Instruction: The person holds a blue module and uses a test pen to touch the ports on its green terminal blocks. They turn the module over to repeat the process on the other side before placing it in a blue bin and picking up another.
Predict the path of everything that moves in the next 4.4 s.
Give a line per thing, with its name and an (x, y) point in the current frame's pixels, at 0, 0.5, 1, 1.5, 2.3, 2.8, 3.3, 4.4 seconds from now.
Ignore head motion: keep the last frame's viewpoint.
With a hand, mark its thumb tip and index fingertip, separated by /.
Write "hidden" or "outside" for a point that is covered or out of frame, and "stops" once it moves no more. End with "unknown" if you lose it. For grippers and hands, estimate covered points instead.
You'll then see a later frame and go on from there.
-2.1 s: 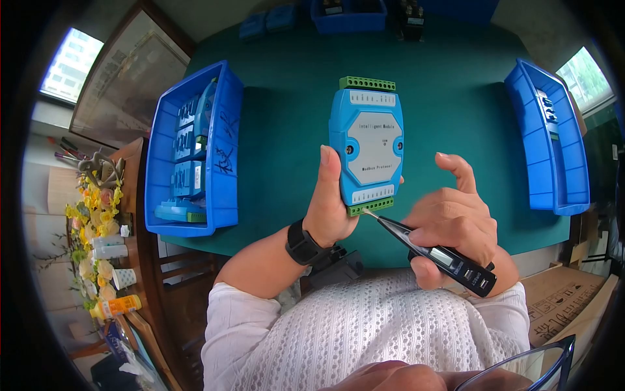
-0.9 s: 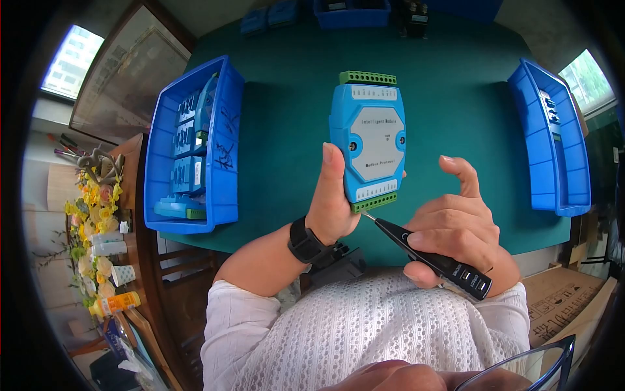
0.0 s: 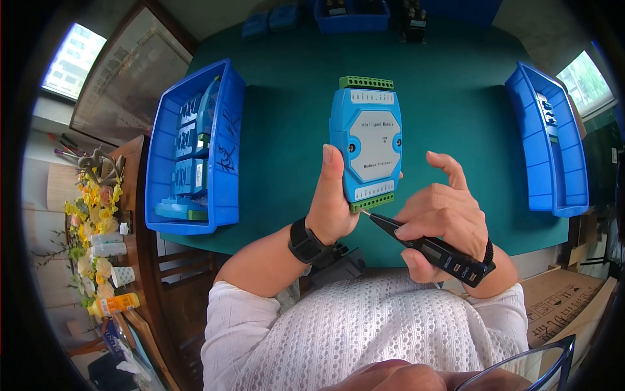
blue module with green terminal blocks: (368, 145) (361, 136) (337, 125) stops
black test pen: (430, 249) (435, 234) (472, 159) (461, 200) (455, 204) (454, 208) (451, 210) hidden
left hand: (310, 142)/(380, 135) (302, 135)/(378, 133) (286, 118)/(359, 114) (284, 120)/(366, 117) (283, 122)/(363, 115) (284, 123)/(360, 113) (286, 123)/(362, 114) (289, 124)/(360, 113)
right hand: (399, 243)/(409, 234) (414, 233)/(419, 222) (486, 161)/(476, 139) (442, 211)/(449, 183) (427, 213)/(442, 188) (424, 213)/(441, 190) (422, 214)/(437, 193) unknown

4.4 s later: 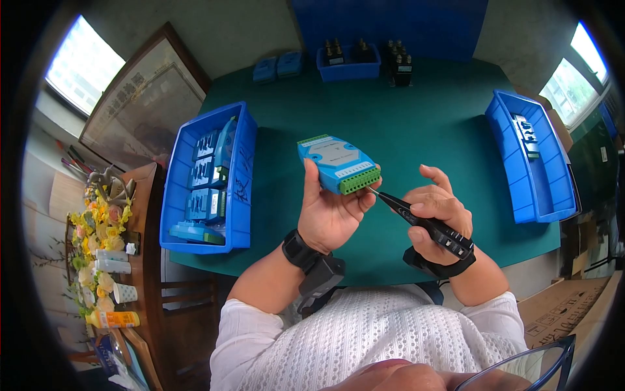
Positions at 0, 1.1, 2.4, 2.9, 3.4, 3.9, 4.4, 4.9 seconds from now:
blue module with green terminal blocks: (338, 162) (340, 164) (373, 174) (382, 199) (543, 122) (544, 178) (539, 185) hidden
black test pen: hidden (421, 226) (463, 169) (400, 200) (571, 145) (558, 174) (541, 178) hidden
left hand: (300, 160)/(355, 151) (302, 163)/(357, 153) (383, 216)/(359, 150) (369, 222)/(368, 166) (373, 218)/(355, 150) (379, 218)/(368, 158) (380, 220)/(370, 163) (374, 235)/(358, 170)

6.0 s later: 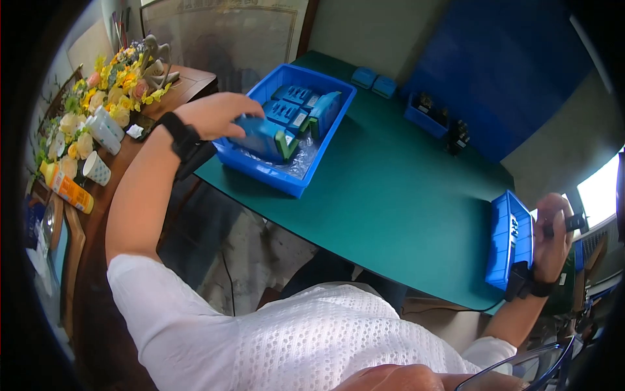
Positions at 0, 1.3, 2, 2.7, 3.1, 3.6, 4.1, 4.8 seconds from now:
black test pen: (566, 225) (465, 202) (510, 221) (499, 220) (495, 218) stops
blue module with green terminal blocks: (262, 138) (428, 180) (426, 200) (420, 208) (415, 215) stops
left hand: (239, 135)/(258, 116) (433, 181)/(426, 166) (431, 211)/(439, 185) (424, 215)/(439, 193) (417, 218)/(434, 198) (415, 219)/(436, 201) stops
right hand: (561, 209)/(551, 194) (441, 201)/(461, 191) (518, 217)/(503, 207) (509, 222)/(488, 213) (498, 215)/(487, 210) (493, 213)/(480, 215) stops

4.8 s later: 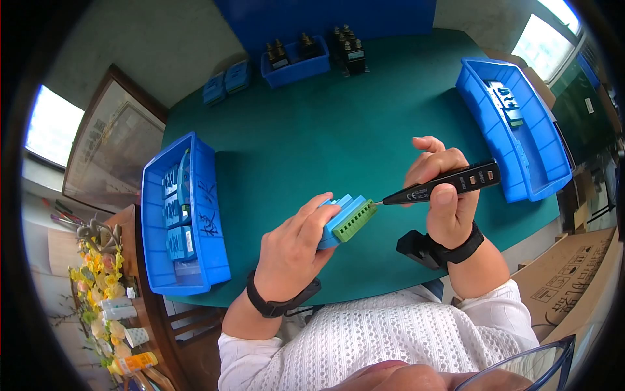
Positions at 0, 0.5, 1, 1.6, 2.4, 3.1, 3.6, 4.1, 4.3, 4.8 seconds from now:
black test pen: (441, 187) (442, 188) (436, 195) (430, 202) (429, 212) (423, 217) (421, 220) (425, 155) (432, 163) (433, 191)
blue module with green terminal blocks: (345, 221) (345, 221) (346, 221) (347, 221) (348, 222) (349, 222) (349, 222) (331, 235) (333, 236) (337, 235)
right hand: (433, 191)/(417, 185) (437, 194)/(418, 184) (432, 204)/(413, 186) (421, 212)/(413, 191) (424, 225)/(415, 200) (415, 233)/(410, 204) (426, 233)/(414, 201) (445, 144)/(419, 139) (454, 155)/(425, 143) (431, 207)/(418, 174)

